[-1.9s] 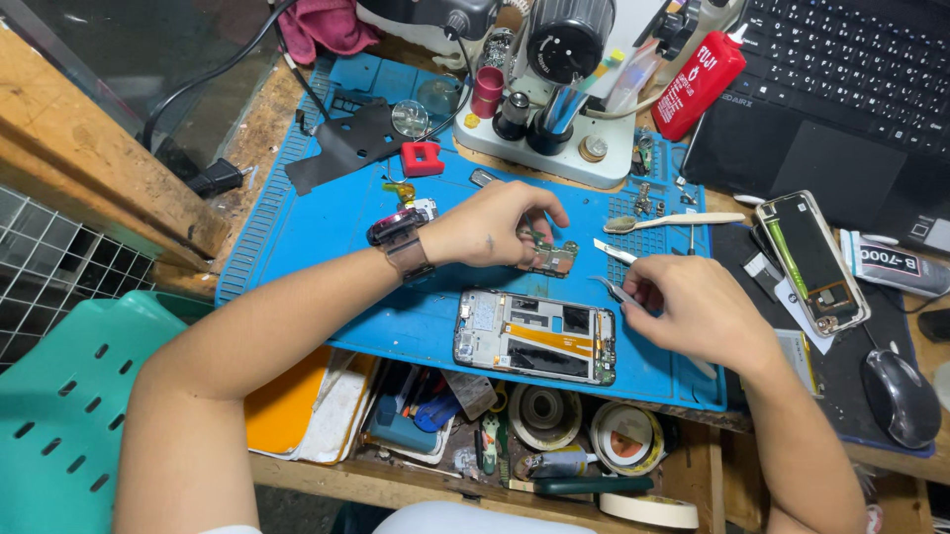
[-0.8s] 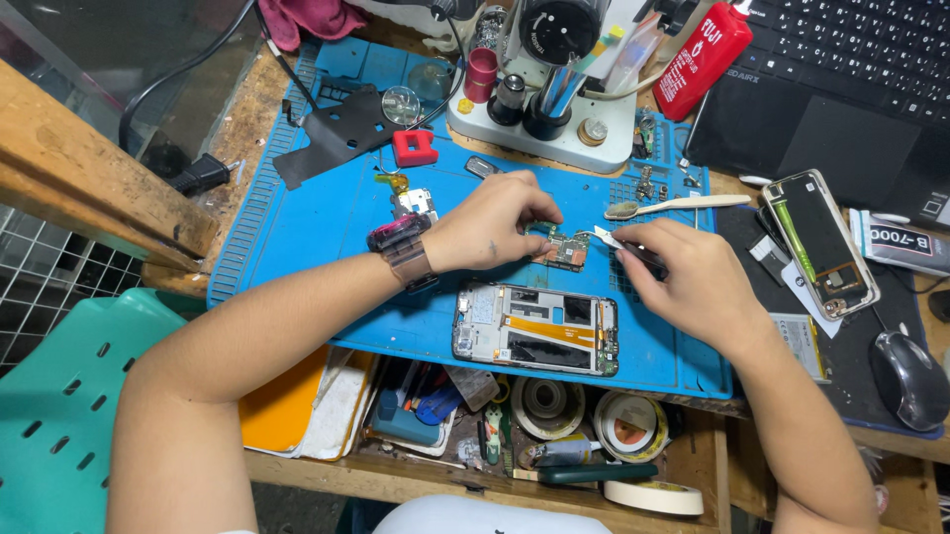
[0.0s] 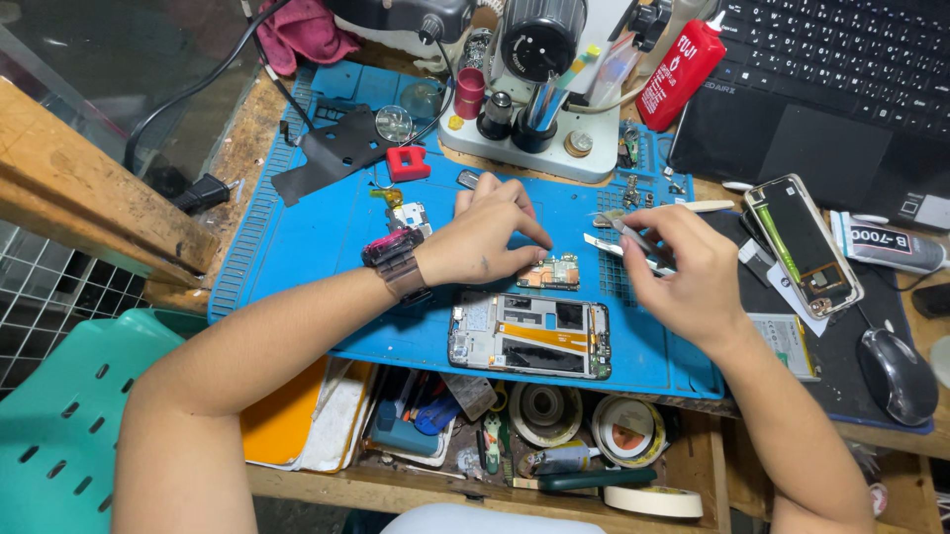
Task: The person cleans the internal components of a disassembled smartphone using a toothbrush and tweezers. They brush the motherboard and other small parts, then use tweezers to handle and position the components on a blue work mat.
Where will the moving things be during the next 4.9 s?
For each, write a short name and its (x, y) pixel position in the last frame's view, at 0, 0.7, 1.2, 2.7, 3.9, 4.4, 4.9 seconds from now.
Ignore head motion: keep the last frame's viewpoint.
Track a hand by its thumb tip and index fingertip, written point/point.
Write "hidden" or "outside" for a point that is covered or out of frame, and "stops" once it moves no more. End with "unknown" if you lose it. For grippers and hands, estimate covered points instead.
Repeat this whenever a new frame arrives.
small phone motherboard: (551, 273) (564, 270) (562, 274) (554, 272) (564, 266) (567, 246) (560, 172)
curved metal tweezers: (641, 243) (624, 257) (623, 256) (629, 260) (669, 268) (679, 243) (587, 241)
left hand: (539, 265)/(545, 253) (569, 245)/(559, 237) (560, 250)/(547, 244) (544, 299)/(548, 260) (558, 268)/(571, 242) (555, 242)/(569, 217) (540, 188)/(550, 154)
right hand: (626, 240)/(629, 223) (605, 257)/(613, 237) (605, 258)/(612, 239) (609, 264)/(615, 251) (666, 217)/(651, 206) (699, 226)/(680, 167) (596, 268)/(576, 253)

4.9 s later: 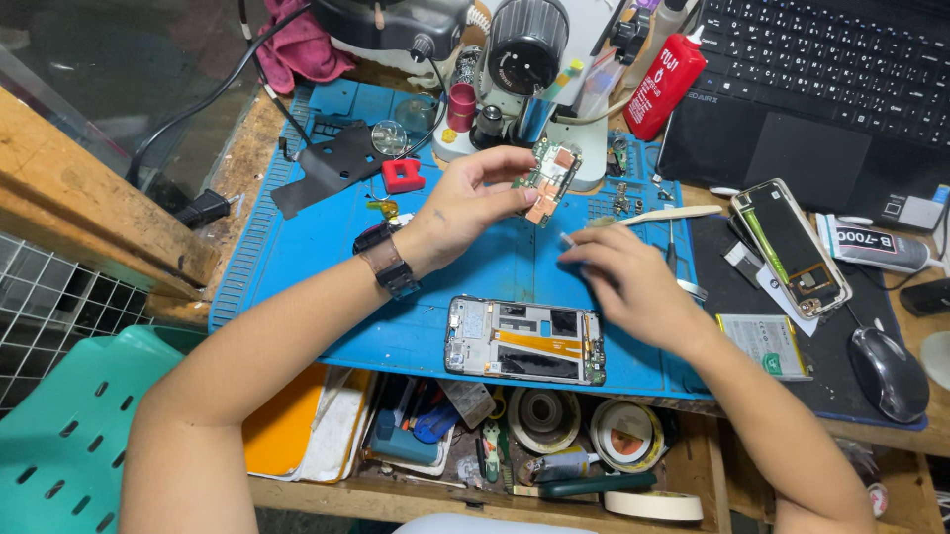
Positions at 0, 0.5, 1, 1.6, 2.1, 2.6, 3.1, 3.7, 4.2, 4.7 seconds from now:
small phone motherboard: (548, 179) (554, 199) (557, 235) (551, 228) (552, 226) (556, 227) (560, 234) (562, 233) (574, 243) (575, 246)
curved metal tweezers: (576, 245) (600, 293) stops
cream toothbrush: (659, 215) (648, 226) (638, 205) (622, 233) (617, 230) (652, 193) (594, 235) (672, 172) (594, 302) (557, 307)
left hand: (529, 195)/(538, 163) (541, 218)/(549, 184) (541, 246)/(558, 220) (533, 236)/(550, 215) (533, 236)/(550, 214) (538, 238)/(553, 215) (539, 250)/(556, 230) (536, 242)/(556, 223) (549, 243)/(564, 221) (561, 260)/(574, 258)
right hand: (586, 272)/(565, 257) (650, 235)/(648, 222) (658, 219)/(644, 189) (643, 237)/(632, 229) (645, 228)/(630, 222) (675, 196)/(667, 195) (620, 242)/(611, 234) (697, 174)/(691, 177) (591, 270)/(598, 256) (562, 291)/(570, 271)

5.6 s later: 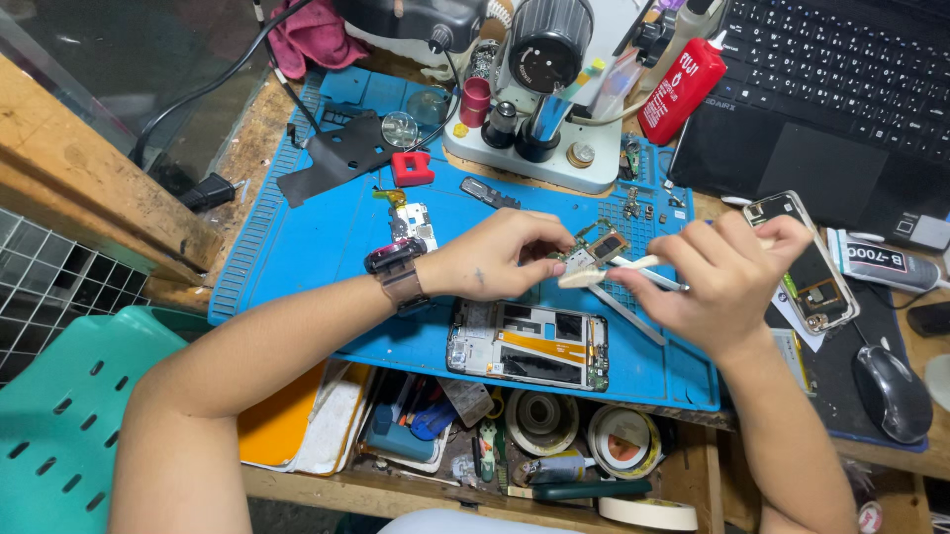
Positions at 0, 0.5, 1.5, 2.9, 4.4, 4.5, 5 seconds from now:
small phone motherboard: (592, 251) (590, 257) (581, 268) (587, 246) (496, 242) stops
cream toothbrush: (644, 263) (638, 265) (684, 229) (707, 217) (659, 324) (643, 324) (633, 324)
left hand: (561, 270)/(568, 252) (559, 269)/(569, 255) (555, 279)/(573, 259) (562, 262)/(577, 243) (547, 388)/(612, 324) (538, 394)/(605, 328) (521, 385)/(593, 335)
right hand: (615, 264)/(670, 264) (610, 273)/(661, 264) (647, 238)/(695, 201) (684, 222)/(752, 176) (635, 314)/(646, 302) (627, 306)/(629, 298) (632, 283)/(616, 259)

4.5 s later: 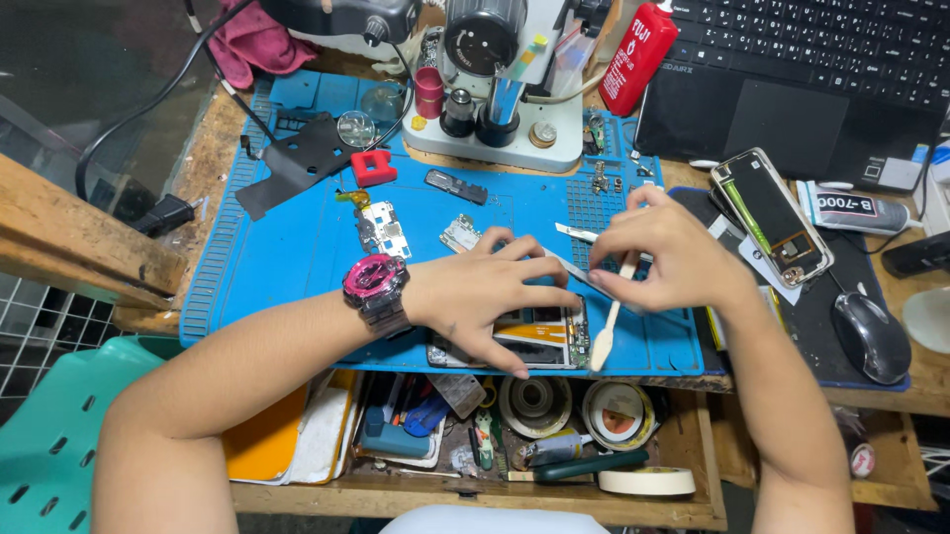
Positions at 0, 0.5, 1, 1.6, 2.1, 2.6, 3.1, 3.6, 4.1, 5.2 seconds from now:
cream toothbrush: (616, 301) (607, 302) (596, 309) (614, 257) (627, 255) (625, 287) (639, 290) (628, 293) (623, 291) (631, 290)
left hand: (519, 382)/(579, 310) (502, 376)/(568, 317) (501, 372)/(563, 320) (503, 374)/(563, 327) (503, 370)/(573, 345) (506, 371)/(565, 340) (505, 371)/(567, 338) stops
right hand: (599, 285)/(600, 277) (602, 262)/(584, 239) (600, 263)/(578, 234) (612, 230)/(591, 204) (622, 226)/(605, 193) (631, 256)/(617, 231) (641, 257)/(629, 236) (628, 258)/(617, 238) (617, 260)/(610, 241) (633, 253)/(625, 232)

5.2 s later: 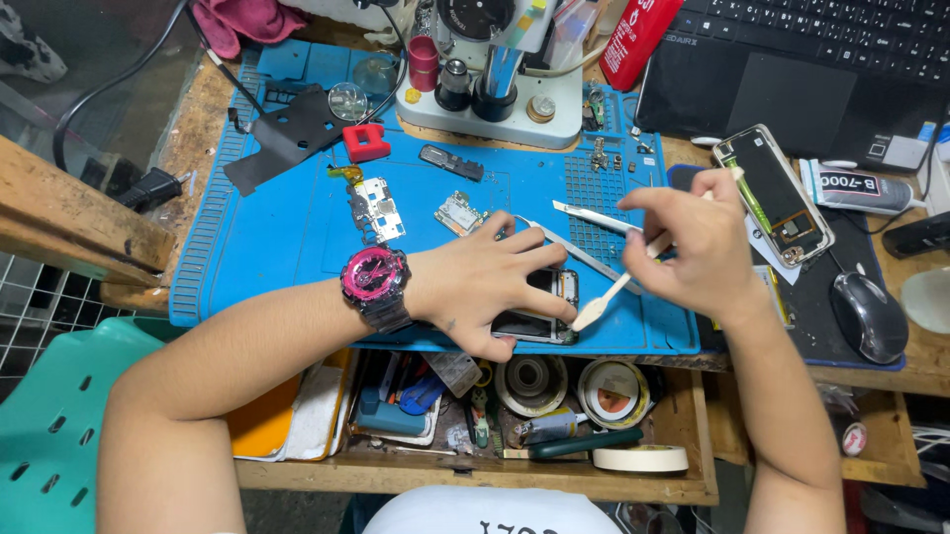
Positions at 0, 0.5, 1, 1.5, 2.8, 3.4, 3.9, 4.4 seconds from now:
cream toothbrush: (631, 271) (621, 278) (639, 271) (623, 273) (646, 265) (674, 210) (646, 254) (618, 274)
left hand: (502, 353)/(571, 320) (502, 354)/(567, 318) (503, 351)/(567, 317) (499, 353)/(561, 318) (500, 347)/(579, 301) (497, 349)/(561, 262) (455, 350)/(498, 265) (449, 348)/(445, 257)
right hand: (634, 234)/(626, 212) (622, 246)/(608, 221) (639, 238)/(623, 219) (633, 239)/(618, 223) (650, 228)/(646, 210) (682, 176)/(704, 165) (650, 261)/(638, 242) (630, 279)/(623, 257)

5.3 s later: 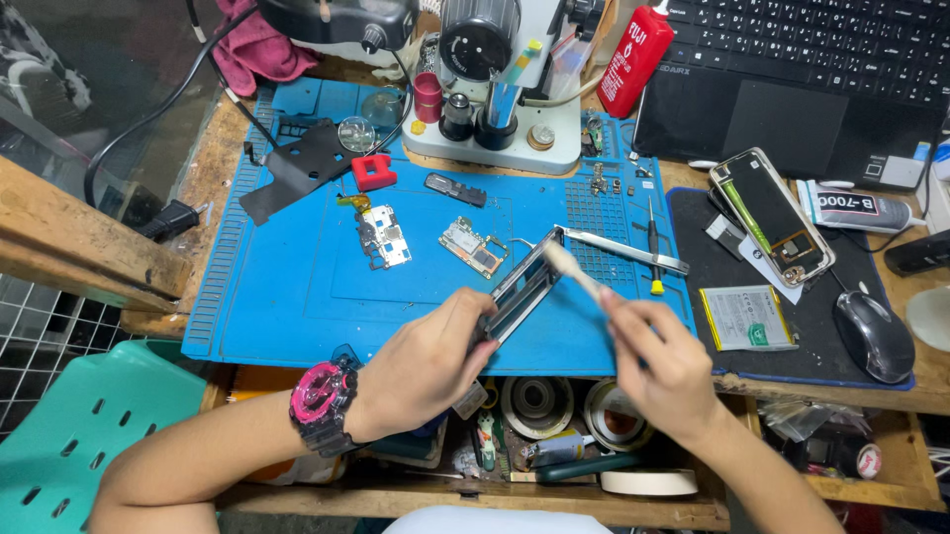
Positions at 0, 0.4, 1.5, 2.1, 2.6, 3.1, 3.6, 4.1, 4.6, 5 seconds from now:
cream toothbrush: (597, 292) (713, 228) hidden (692, 241) stops
opened smartphone chassis: (517, 295) (526, 297) (517, 320) stops
silver craft knife: (623, 251) (623, 251) (618, 204) (565, 275) (568, 283) (565, 297) (558, 302) (557, 301) (564, 298) (562, 295)
left hand: (495, 349)/(491, 313) (506, 367)/(511, 314) (516, 419)/(540, 335) stops
right hand: (612, 329)/(602, 293) (720, 258)/(720, 230) (632, 218)/(625, 188) (561, 273)/(558, 256) (562, 279)/(561, 265) (561, 290)/(552, 276) (564, 303)/(549, 286) (562, 300)/(553, 289) stops

